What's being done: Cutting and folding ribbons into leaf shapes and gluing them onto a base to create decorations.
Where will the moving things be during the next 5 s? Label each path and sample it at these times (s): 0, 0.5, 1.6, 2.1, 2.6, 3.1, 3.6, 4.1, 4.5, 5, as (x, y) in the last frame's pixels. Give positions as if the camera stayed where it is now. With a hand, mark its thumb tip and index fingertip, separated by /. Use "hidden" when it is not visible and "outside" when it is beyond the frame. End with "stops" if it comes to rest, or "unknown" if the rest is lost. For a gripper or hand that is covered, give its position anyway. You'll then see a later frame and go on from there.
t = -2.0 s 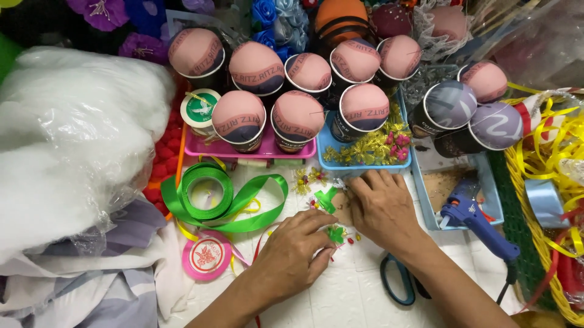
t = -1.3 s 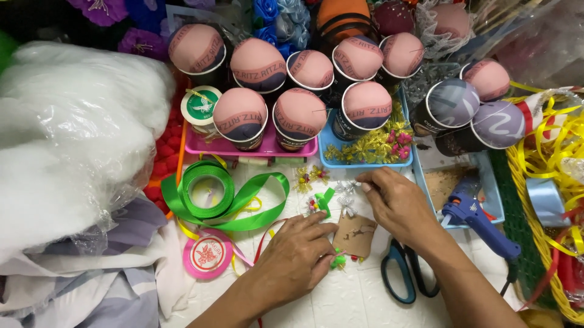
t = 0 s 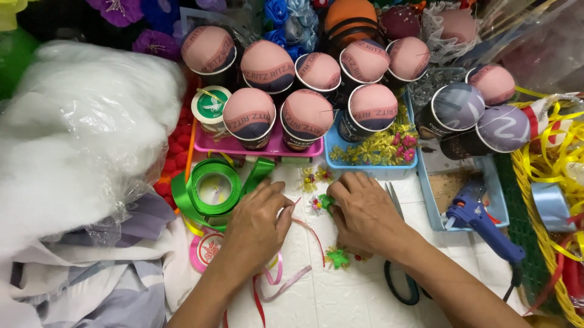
thin pink ribbon: (274, 282) (278, 280) (278, 266) (278, 269) (272, 274) (272, 273) (273, 272) (274, 271) (275, 268) (273, 284)
green ribbon scrap: (326, 202) (366, 188) (583, 200) hidden hidden hidden hidden hidden hidden hidden
green ribbon leaf ornament with gold tinsel: (337, 258) (337, 258) (337, 258) (337, 258) (337, 258) (337, 258) (337, 258) (337, 258) (337, 258) (329, 238)
silver tinsel sprig with beads: (315, 204) (315, 204) (315, 204) (315, 204) (315, 204) (315, 206) (322, 198) (328, 190) stops
thin red ribbon: (315, 237) (315, 237) (315, 237) (315, 237) (315, 237) (315, 237) (315, 237) (315, 237) (315, 237) (260, 317)
left hand: (289, 210)/(289, 205) (296, 211)/(296, 209) (279, 195)/(280, 194) (285, 197)/(287, 197) (288, 198)/(291, 197) (287, 198)/(293, 197) (286, 196)/(288, 197) (289, 195)/(291, 196) (290, 196)/(291, 196) (307, 230)/(307, 229)
right hand: (333, 207)/(336, 198) (370, 194)/(374, 192) (571, 209)/(577, 203) unknown

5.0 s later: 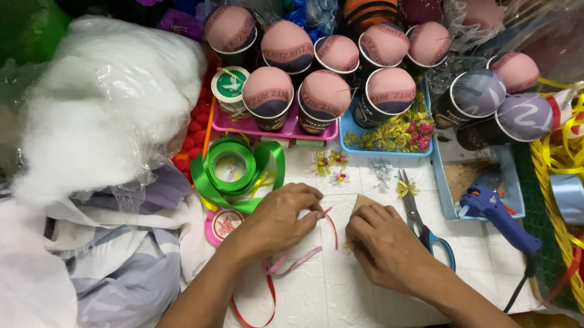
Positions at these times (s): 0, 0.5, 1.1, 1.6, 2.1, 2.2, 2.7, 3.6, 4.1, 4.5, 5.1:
thin pink ribbon: (285, 262) (300, 262) (298, 276) (287, 250) (277, 224) (285, 217) (258, 263) (346, 241) (338, 214) (328, 201) (333, 221)
brown cardboard square: (363, 202) (363, 202) (363, 202) (363, 202) (363, 202) (363, 202) (373, 213) (364, 218) (360, 209) (357, 210) (334, 227)
green ribbon leaf ornament with gold tinsel: (342, 222) (335, 201) (366, 175) (339, 183) (330, 193) (330, 193) (330, 193) (330, 193) (330, 193) (330, 193) (338, 210)
thin red ribbon: (272, 292) (278, 282) (269, 266) hidden hidden hidden (262, 263) stops
left hand: (320, 212)/(320, 212) (296, 222)/(289, 228) (264, 252)/(260, 254) (269, 246)/(263, 248) (272, 229)/(266, 230) (281, 225)/(277, 224) (359, 258)/(354, 254) (334, 241)/(330, 243) (334, 219)/(331, 227) (326, 207)/(330, 212) (327, 224)/(336, 227)
right hand: (358, 243)/(355, 241) (334, 193)/(338, 192) (362, 164)/(366, 170) (338, 178)/(338, 179) (397, 216)/(397, 207) (397, 244)/(399, 233) (397, 255)/(391, 246) (399, 211)/(394, 215) (377, 193)/(377, 193) (378, 195)/(378, 197) (372, 193)/(369, 191)

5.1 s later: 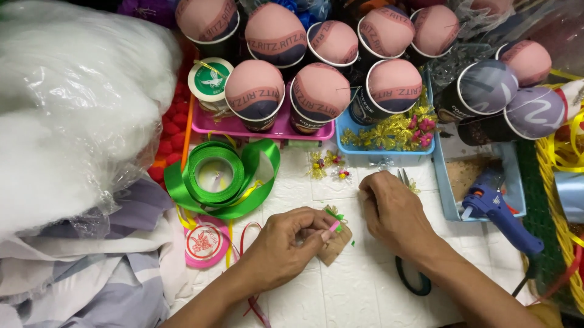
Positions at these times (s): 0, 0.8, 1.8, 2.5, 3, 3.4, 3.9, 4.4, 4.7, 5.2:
thin pink ribbon: (330, 230) (328, 241) (316, 226) (318, 234) (319, 224) (320, 227) (324, 226) (318, 224) stops
brown cardboard square: (333, 242) (321, 221) stops
green ribbon leaf ornament with gold tinsel: (335, 218) (328, 233) (328, 233) (325, 240) (321, 216) stops
left hand: (324, 234)/(333, 236) (318, 245)/(321, 250) (313, 229)/(315, 236) (313, 240)/(313, 253) (316, 228)/(319, 237) (318, 230)/(321, 239) (319, 230)/(323, 236) (316, 228)/(319, 232) stops
right hand: (370, 194)/(367, 192) (357, 248)/(362, 243) (509, 327)/(507, 324) (332, 231)/(332, 231) (341, 215)/(340, 207) (329, 227)/(334, 225) (348, 217)/(349, 217) (411, 238)/(419, 220) (419, 200)/(415, 190) (418, 160)/(418, 161)

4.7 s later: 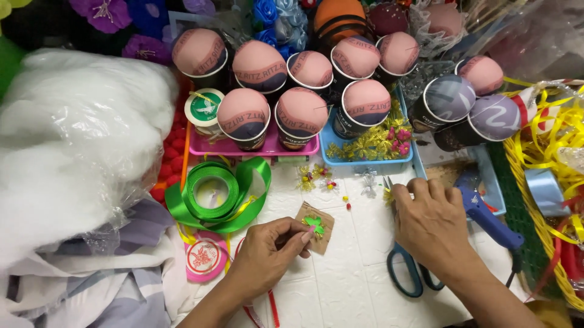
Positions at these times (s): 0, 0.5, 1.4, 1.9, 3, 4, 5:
thin pink ribbon: (310, 230) (308, 229) (303, 226) (307, 228) (295, 216) (329, 172) (285, 177)
blue-handled scissors: (409, 251) (409, 251) (409, 251) (409, 251) (394, 209) (421, 234) (421, 234)
left hand: (309, 234)/(311, 241) (307, 233)/(309, 239) (305, 229)/(310, 230) (305, 232)/(310, 230) (296, 221)/(299, 225) (325, 182)/(328, 179) (296, 139)/(300, 140)
right hand: (405, 205)/(401, 196) (399, 167)/(398, 168) (316, 224)/(314, 219) (322, 223)/(319, 226) (395, 225)/(388, 200) (346, 175)/(337, 168) (378, 185)/(369, 194)

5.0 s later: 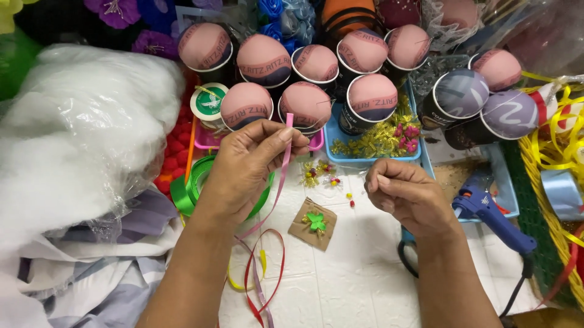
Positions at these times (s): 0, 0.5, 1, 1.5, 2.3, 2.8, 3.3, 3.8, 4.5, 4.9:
thin pink ribbon: (284, 169) (301, 174) (285, 188) (357, 204) (339, 182) (333, 184) (332, 184) (329, 181) (359, 208) (350, 186)
thin metal wire: (372, 179) (332, 177) (328, 181) hidden hidden hidden hidden (351, 190) (371, 175) (372, 176)
left hand: (294, 131)/(299, 132) (311, 146)/(318, 150) (303, 152)/(303, 151) (347, 208)/(346, 207) (330, 188)/(326, 196) (331, 188)/(326, 202) (328, 189)/(327, 198) (328, 186)/(323, 200) (350, 213)/(346, 217) (347, 193)/(344, 202)
right hand: (379, 179)/(371, 188) (335, 188)/(323, 169) (340, 184)/(338, 192) (357, 196)/(352, 197) (414, 248)/(388, 222) (423, 248)/(376, 217) (344, 203)/(332, 207) (352, 199)/(349, 211) (375, 177)/(369, 182) (379, 180)/(380, 187)

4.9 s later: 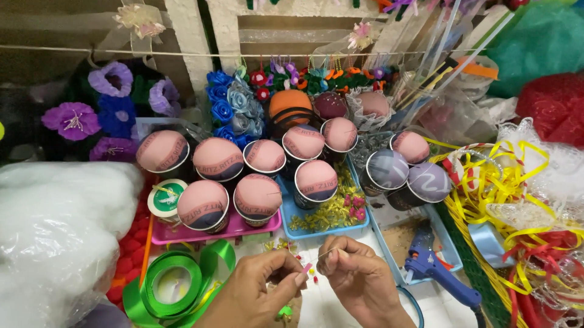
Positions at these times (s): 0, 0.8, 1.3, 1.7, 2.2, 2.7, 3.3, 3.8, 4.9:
thin pink ribbon: (306, 269) (301, 269) (298, 268) (300, 264) (301, 263) (301, 263) (301, 262) (303, 263) (300, 252)
thin metal wire: (327, 252) (308, 278) (309, 269) (305, 272) (305, 279) (307, 284) (306, 280) (307, 281) hidden
left hand: (304, 277)/(302, 286) (302, 275)/(300, 283) (300, 271)/(297, 281) (300, 267)/(297, 275) (301, 266)/(299, 274) (301, 267)/(299, 277) (301, 267)/(301, 274) (302, 268)/(302, 276) (294, 257)/(292, 268)
right hand: (333, 256)/(336, 263) (299, 278)/(303, 291) (312, 270)/(304, 293) (306, 274)/(300, 289) (306, 283)/(313, 289) (310, 288)/(310, 292) (307, 282)/(314, 287) (304, 286)/(317, 287) (314, 269)/(313, 276)

